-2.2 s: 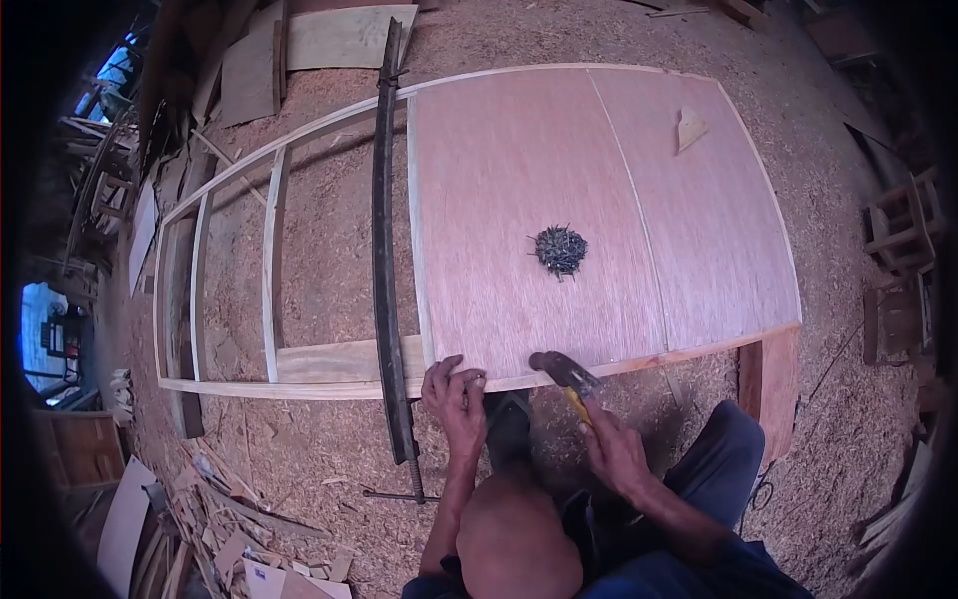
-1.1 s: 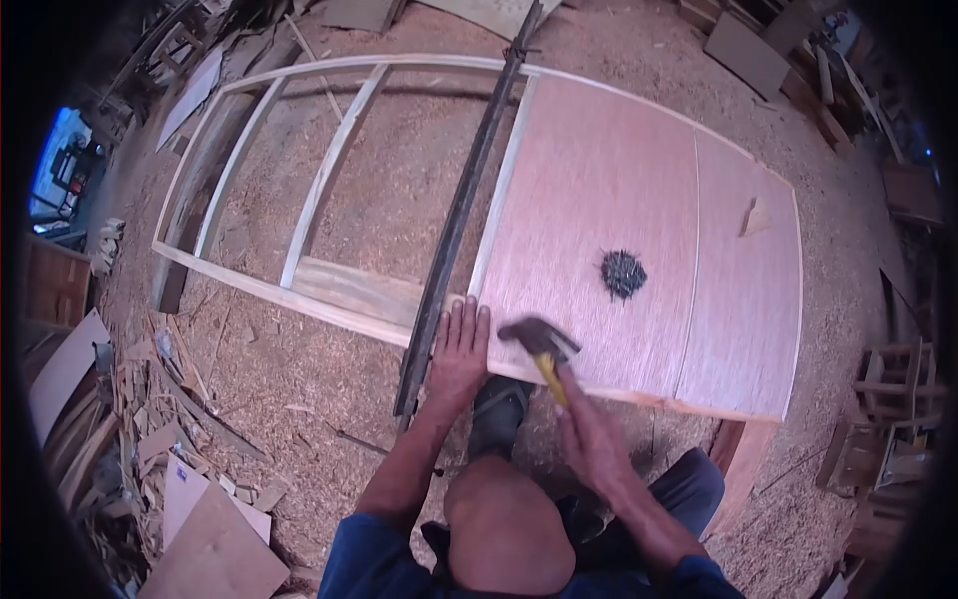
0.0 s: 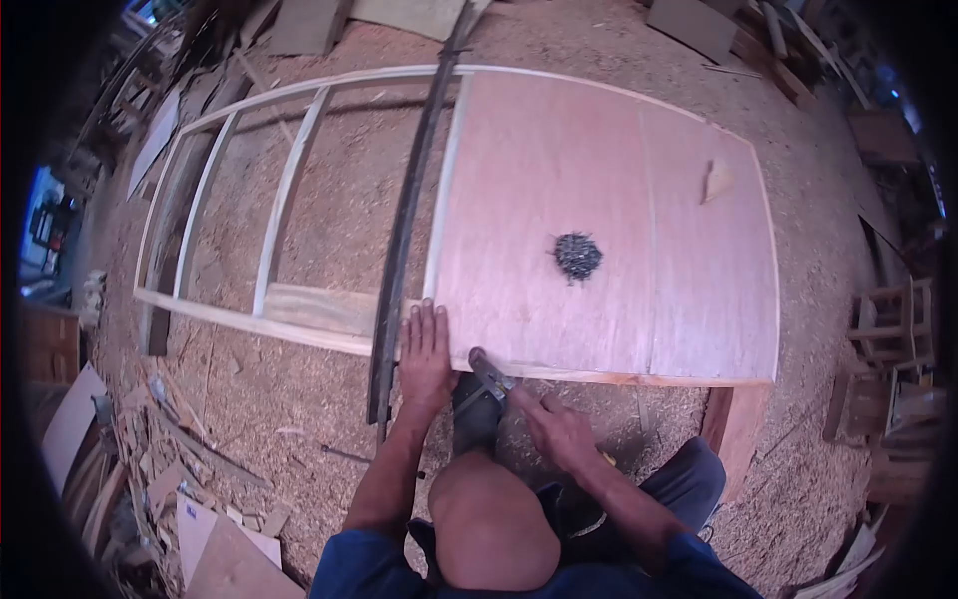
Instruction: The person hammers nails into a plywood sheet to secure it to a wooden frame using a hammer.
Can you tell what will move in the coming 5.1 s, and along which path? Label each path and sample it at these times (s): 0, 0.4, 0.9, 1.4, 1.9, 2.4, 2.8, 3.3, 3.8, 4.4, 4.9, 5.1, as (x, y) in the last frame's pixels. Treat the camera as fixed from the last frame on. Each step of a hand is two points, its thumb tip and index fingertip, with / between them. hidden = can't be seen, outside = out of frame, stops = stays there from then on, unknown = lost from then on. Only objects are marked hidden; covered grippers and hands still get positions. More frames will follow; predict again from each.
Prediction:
claw hammer with yellow handle: (506, 391) (583, 383) (689, 247) (686, 225) (680, 213) (631, 169) (570, 75) (593, 86) (590, 88) (559, 86) (496, 56) (496, 59)
small metal nail: hidden hidden hidden hidden hidden (507, 85) (497, 82) (485, 79) stops
left hand: (451, 364)/(438, 307) (470, 369)/(450, 304) (591, 245)/(587, 232) (589, 244)/(585, 240) (582, 226)/(594, 225) (509, 86)/(509, 83) (516, 88)/(512, 87) (516, 83)/(514, 81) (477, 74)/(474, 72) stops
right hand: (529, 424)/(516, 391) (586, 417)/(591, 380) (695, 274)/(693, 243) (700, 250)/(685, 222) (697, 240)/(683, 214) (650, 178)/(633, 168) (572, 94)/(575, 74) (597, 113)/(599, 86) (593, 117)/(598, 88) (560, 115)/(568, 84) (510, 84)/(505, 53) (511, 87)/(506, 58)

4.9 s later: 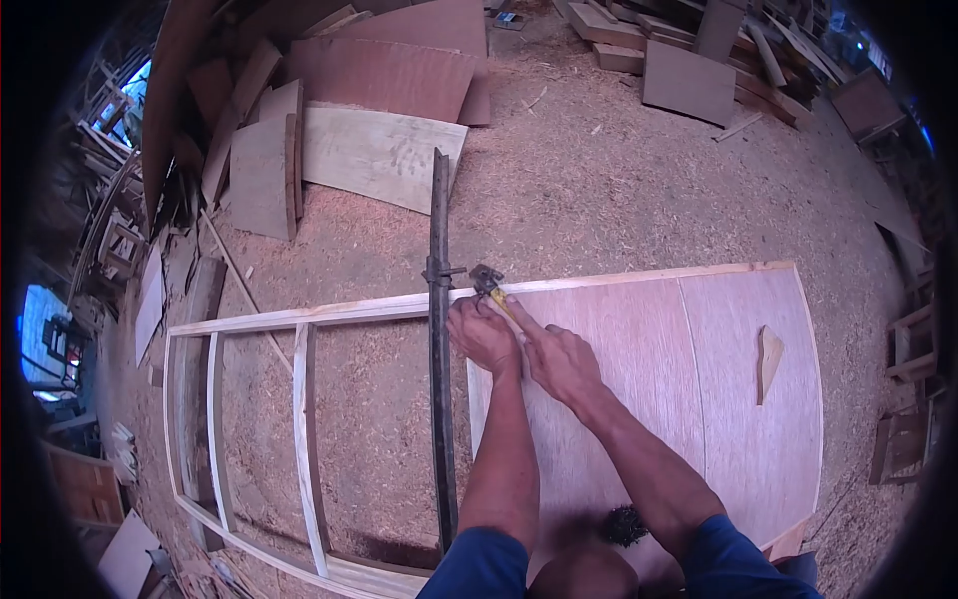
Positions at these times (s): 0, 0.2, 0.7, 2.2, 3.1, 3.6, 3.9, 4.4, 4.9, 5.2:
claw hammer with yellow handle: (501, 301) (503, 303) (528, 305) (497, 291) (698, 342) stops
small metal nail: hidden hidden hidden hidden hidden (604, 520) (608, 528) (631, 524) (638, 322) (630, 278)
left hand: (481, 305)/(474, 302) (483, 306)/(474, 301) (491, 321)/(465, 337) (492, 327)/(465, 342) (592, 480)/(601, 461) (612, 524)/(617, 508) (620, 525)/(627, 515) (638, 529)/(642, 517) (640, 319)/(642, 312) (634, 282)/(633, 274)
right hand: (529, 344)/(514, 297) (532, 346)/(516, 301) (538, 352)/(538, 298) (523, 339)/(508, 296) (697, 382)/(709, 345) (691, 387)/(703, 350) stops

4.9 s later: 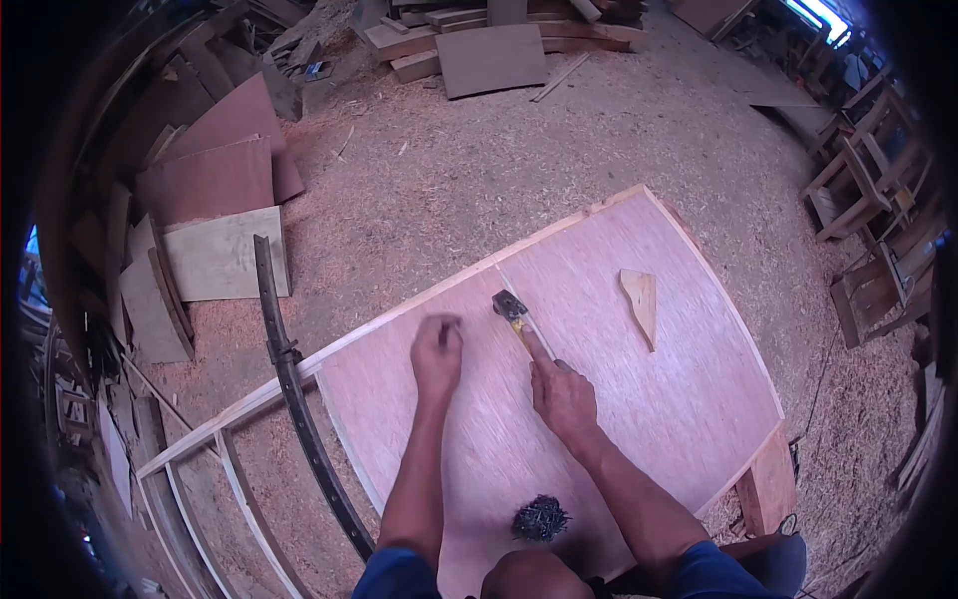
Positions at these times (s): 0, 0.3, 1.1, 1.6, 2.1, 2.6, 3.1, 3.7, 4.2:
claw hammer with yellow handle: (519, 325) (520, 326) (477, 291) (480, 275) (476, 272) (496, 289) (471, 280) (473, 283) (511, 302)
small metal nail: (454, 329) (444, 287) (456, 285) hidden hidden hidden hidden hidden hidden
left hand: (453, 327)/(454, 319) (448, 289)/(446, 282) (453, 290)/(451, 279) (438, 288)/(432, 290) (426, 279)/(420, 300) (424, 274)/(421, 302) (420, 265)/(419, 291) (419, 269)/(420, 295) (423, 281)/(420, 301)
right hand: (536, 372)/(534, 329) (537, 372)/(534, 328) (502, 339)/(493, 288) (498, 324)/(493, 277) (489, 323)/(491, 266) (497, 335)/(488, 289) (496, 312)/(487, 269) (500, 323)/(488, 278) (533, 335)/(525, 294)

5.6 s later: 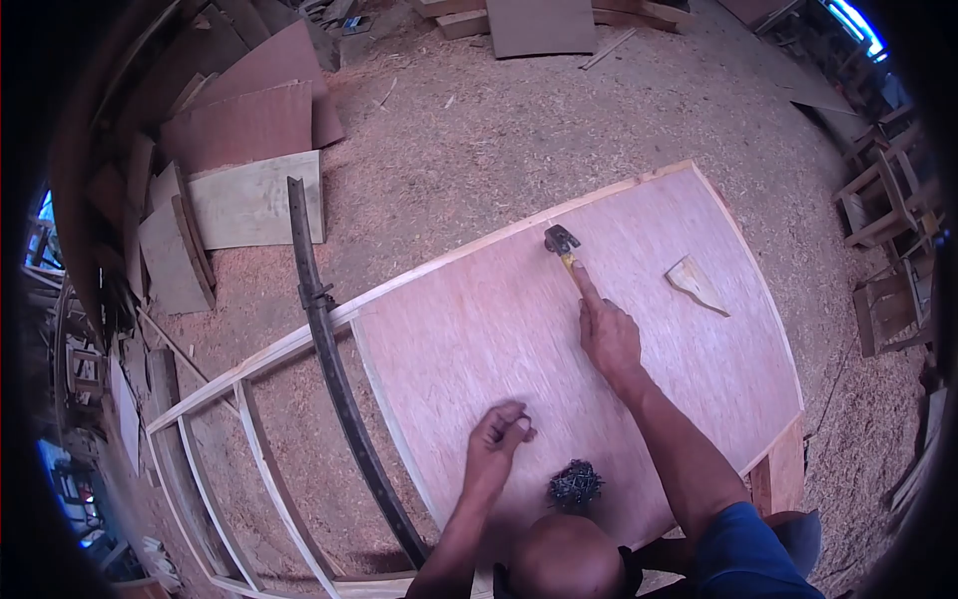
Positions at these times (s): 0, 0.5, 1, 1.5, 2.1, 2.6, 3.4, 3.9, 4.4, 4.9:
claw hammer with yellow handle: (570, 262) (569, 263) (545, 274) (488, 246) (498, 263) (484, 244) (487, 264) (515, 263) (544, 293) (545, 291)
small metal nail: (525, 419) (457, 272) (462, 256) (455, 252) hidden hidden hidden hidden hidden hidden
left hand: (524, 420)/(525, 409) (457, 275)/(456, 266) (467, 260)/(464, 254) (454, 257)/(455, 250) (442, 237)/(441, 256) (442, 239)/(444, 252) (442, 249)/(444, 260) (450, 245)/(445, 248) (560, 488)/(560, 472) (569, 493)/(565, 484)
right hand: (585, 308)/(584, 263) (584, 312)/(582, 265) (560, 323)/(560, 275) (514, 303)/(505, 246) (512, 308)/(500, 261) (508, 289)/(501, 244) (517, 305)/(500, 261) (543, 302)/(530, 259) (566, 338)/(559, 296) (568, 333)/(556, 292)

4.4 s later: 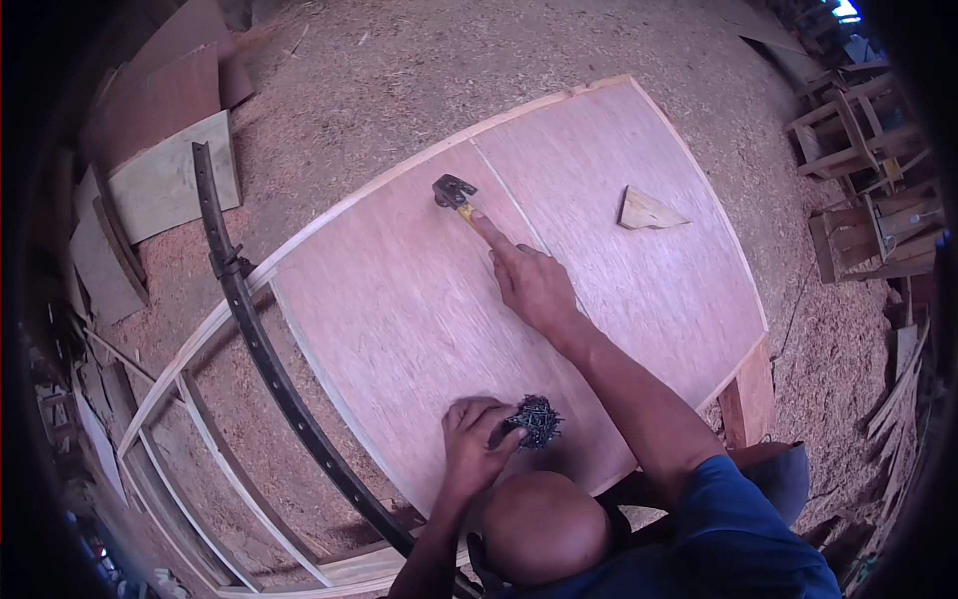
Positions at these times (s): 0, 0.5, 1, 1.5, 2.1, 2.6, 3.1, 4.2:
claw hammer with yellow handle: (469, 214) (470, 213) (469, 213) (451, 227) (305, 218) (303, 229) (318, 237) (492, 232)
small metal nail: hidden hidden (362, 300) (310, 234) (309, 233) hidden hidden hidden
left hand: (517, 431)/(513, 413) (526, 437)/(521, 428) (360, 307)/(363, 299) (309, 241)/(306, 233) (309, 244)/(305, 229) (303, 254)/(274, 236) (308, 259)/(275, 238) (337, 252)/(307, 238)
right hand: (499, 262)/(486, 216) (502, 257)/(483, 212) (498, 258)/(482, 211) (477, 271)/(460, 220) (346, 263)/(313, 210) (334, 279)/(303, 219) (366, 271)/(335, 232) (524, 276)/(506, 230)

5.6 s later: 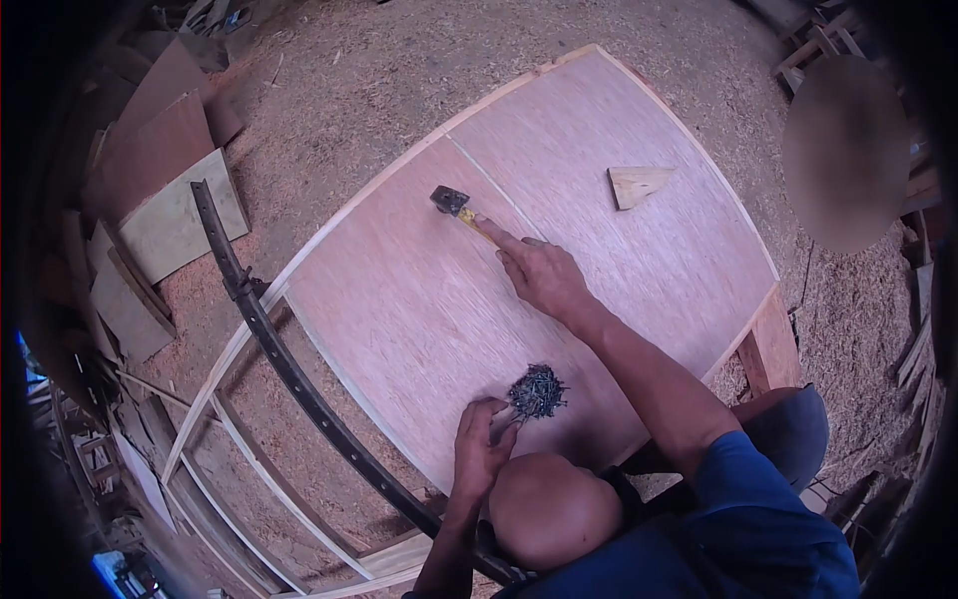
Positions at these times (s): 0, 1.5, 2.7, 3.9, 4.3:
claw hammer with yellow handle: (469, 219) (474, 219) (322, 195) (343, 208) (486, 203)
small metal nail: (509, 418) (340, 218) hidden hidden hidden
left hand: (517, 424)/(503, 404) (339, 219)/(338, 212) (326, 231)/(315, 216) (330, 225)/(319, 218) (346, 214)/(329, 214)
right hand: (506, 259)/(486, 218) (506, 258)/(484, 215) (362, 248)/(326, 186) (378, 248)/(348, 206) (521, 245)/(501, 199)

